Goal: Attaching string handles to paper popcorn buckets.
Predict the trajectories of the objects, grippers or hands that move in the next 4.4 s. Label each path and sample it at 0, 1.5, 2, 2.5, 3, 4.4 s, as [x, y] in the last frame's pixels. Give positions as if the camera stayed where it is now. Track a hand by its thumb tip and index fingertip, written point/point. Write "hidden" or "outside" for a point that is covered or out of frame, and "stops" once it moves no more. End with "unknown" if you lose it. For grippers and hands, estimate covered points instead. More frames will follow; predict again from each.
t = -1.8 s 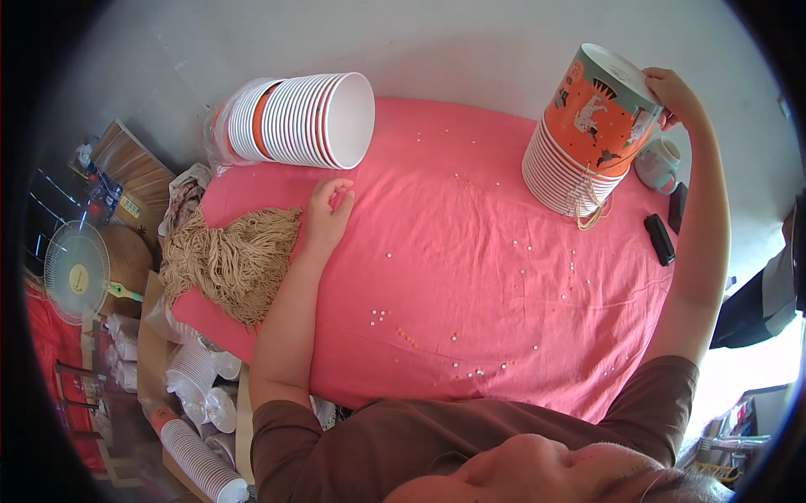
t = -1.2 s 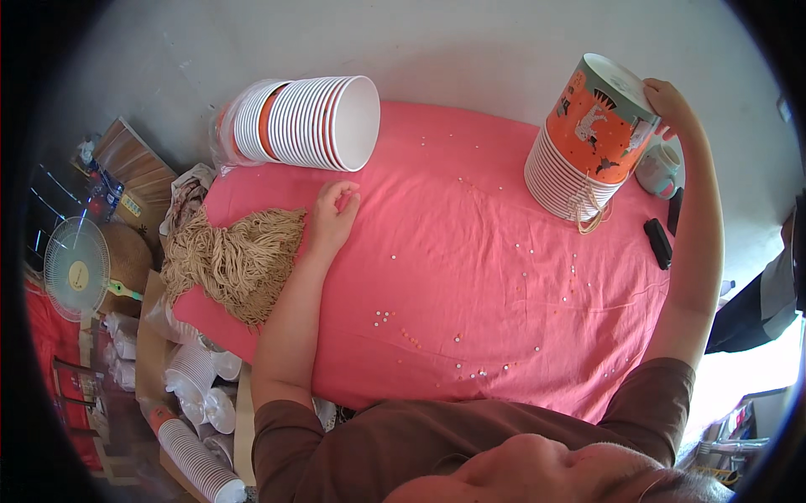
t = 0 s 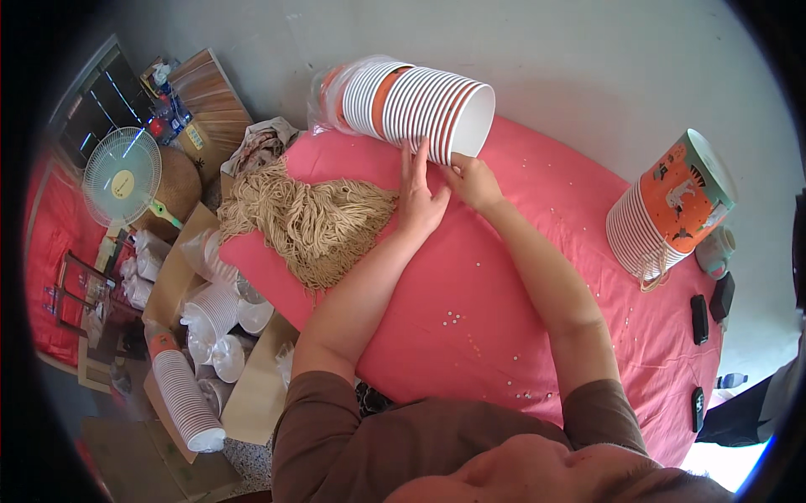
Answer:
orange printed paper bucket: [470, 126] [529, 208] [514, 209] [522, 210] stops
left hand: [446, 185]/[424, 139] [442, 204]/[465, 174] [436, 194]/[457, 176] [447, 193]/[465, 167] [455, 181]/[453, 160] [384, 224]/[380, 221]
right hand: [444, 168]/[442, 163] [491, 263]/[498, 234] [571, 240]/[562, 224] [565, 252]/[563, 245] [507, 263]/[515, 255] [508, 252]/[510, 240]

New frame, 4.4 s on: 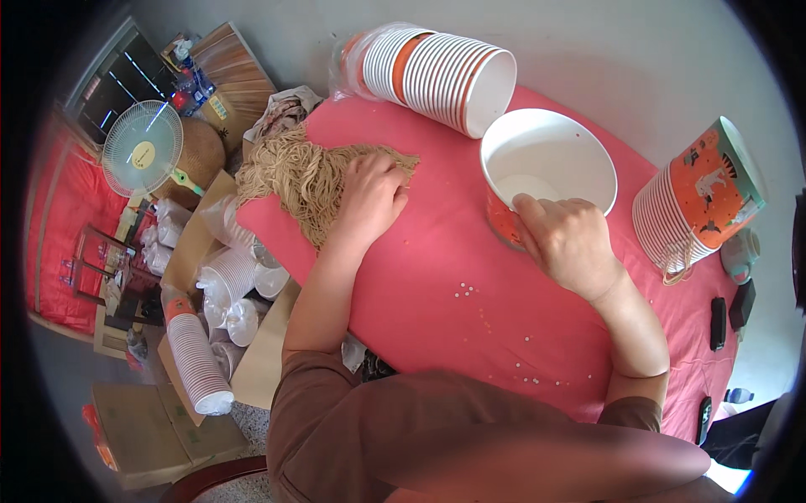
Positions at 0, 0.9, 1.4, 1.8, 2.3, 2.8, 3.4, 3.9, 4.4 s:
orange printed paper bucket: [545, 176] [564, 175] [564, 177] [564, 179] [569, 184] [575, 193] [579, 198] stops
tan string: hidden [509, 198] [511, 204] [519, 203] [521, 212] [525, 215] [550, 198] [601, 207] [644, 256]
left hand: [403, 189]/[399, 186] [508, 205]/[504, 199] [512, 208]/[510, 200] [513, 206]/[511, 199] [516, 215]/[511, 209] [520, 218]/[513, 215] [520, 224]/[513, 198] [513, 216]/[508, 207] [503, 204]/[510, 199]
right hand: [529, 226]/[532, 213] [534, 213]/[545, 205] [550, 201]/[558, 186] [546, 222]/[553, 208] [547, 230]/[554, 218] [550, 213]/[541, 205] [599, 187]/[595, 179] [759, 190]/[751, 188] unknown

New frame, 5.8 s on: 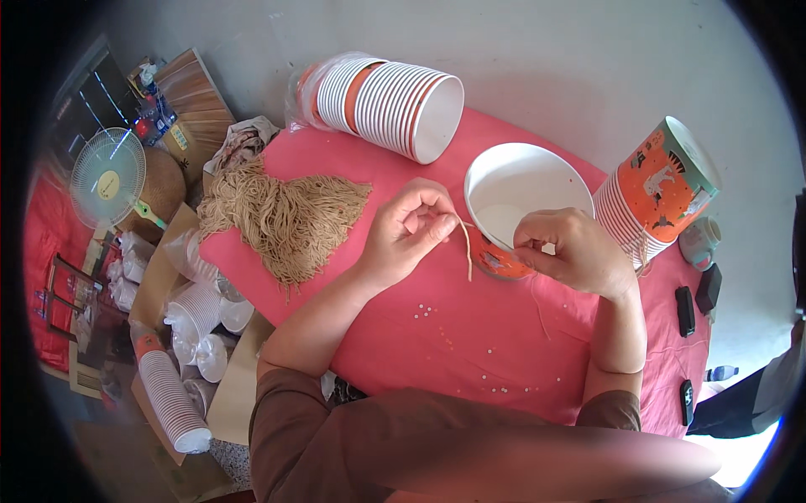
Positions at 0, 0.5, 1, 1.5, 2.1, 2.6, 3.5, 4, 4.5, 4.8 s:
tan string: [494, 241] [473, 228] [458, 222] [479, 225] [480, 226] [488, 223] [498, 214] [506, 190] [476, 223] [494, 212]
left hand: [451, 220]/[452, 211] [424, 213]/[428, 211] [375, 181]/[390, 166] [424, 206]/[439, 189] [438, 229]/[451, 212] [469, 235]/[475, 226] [468, 201]/[473, 201] [478, 222]/[485, 222] [469, 216]/[478, 226] [467, 218]/[475, 218]
right hand: [522, 254]/[529, 250] [525, 250]/[533, 249] [524, 249]/[532, 247] [513, 220]/[509, 206] [500, 229]/[495, 219] [508, 229]/[506, 221] [531, 205]/[520, 193] [527, 174]/[519, 161] [492, 233]/[490, 216] [517, 213]/[520, 206]

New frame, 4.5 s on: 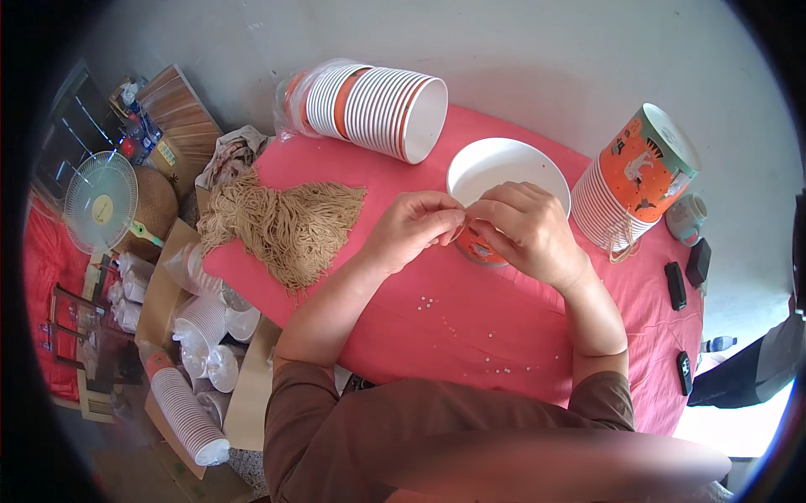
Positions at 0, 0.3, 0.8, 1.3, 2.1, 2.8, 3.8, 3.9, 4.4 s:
tan string: [466, 220] [481, 208] [471, 218] [471, 226] [473, 226] [460, 217] [468, 213] [468, 213] [474, 205]
left hand: [459, 213]/[468, 222] [458, 215]/[465, 214] [464, 220]/[469, 216] [466, 230]/[468, 221] [466, 226]/[464, 221] [453, 215]/[456, 214] [457, 219]/[462, 212] [460, 219]/[463, 211] [452, 205]/[450, 203]
right hand: [481, 228]/[478, 213] [502, 208]/[505, 202] [482, 222]/[482, 212] [478, 223]/[481, 219] [476, 218]/[478, 229] [472, 230]/[473, 217] [479, 219]/[479, 213] [480, 217]/[484, 211] [494, 213]/[499, 210]

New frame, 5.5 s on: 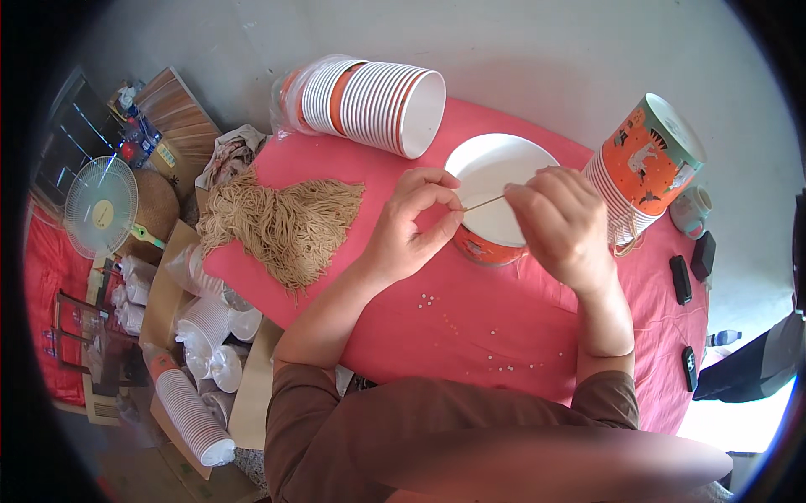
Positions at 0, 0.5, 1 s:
tan string: [489, 201] [516, 182] [521, 194]
left hand: [460, 217]/[456, 209] [451, 209]/[450, 200] [472, 218]/[470, 201]
right hand: [519, 212]/[516, 193] [555, 171]/[560, 164] [558, 200]/[561, 189]

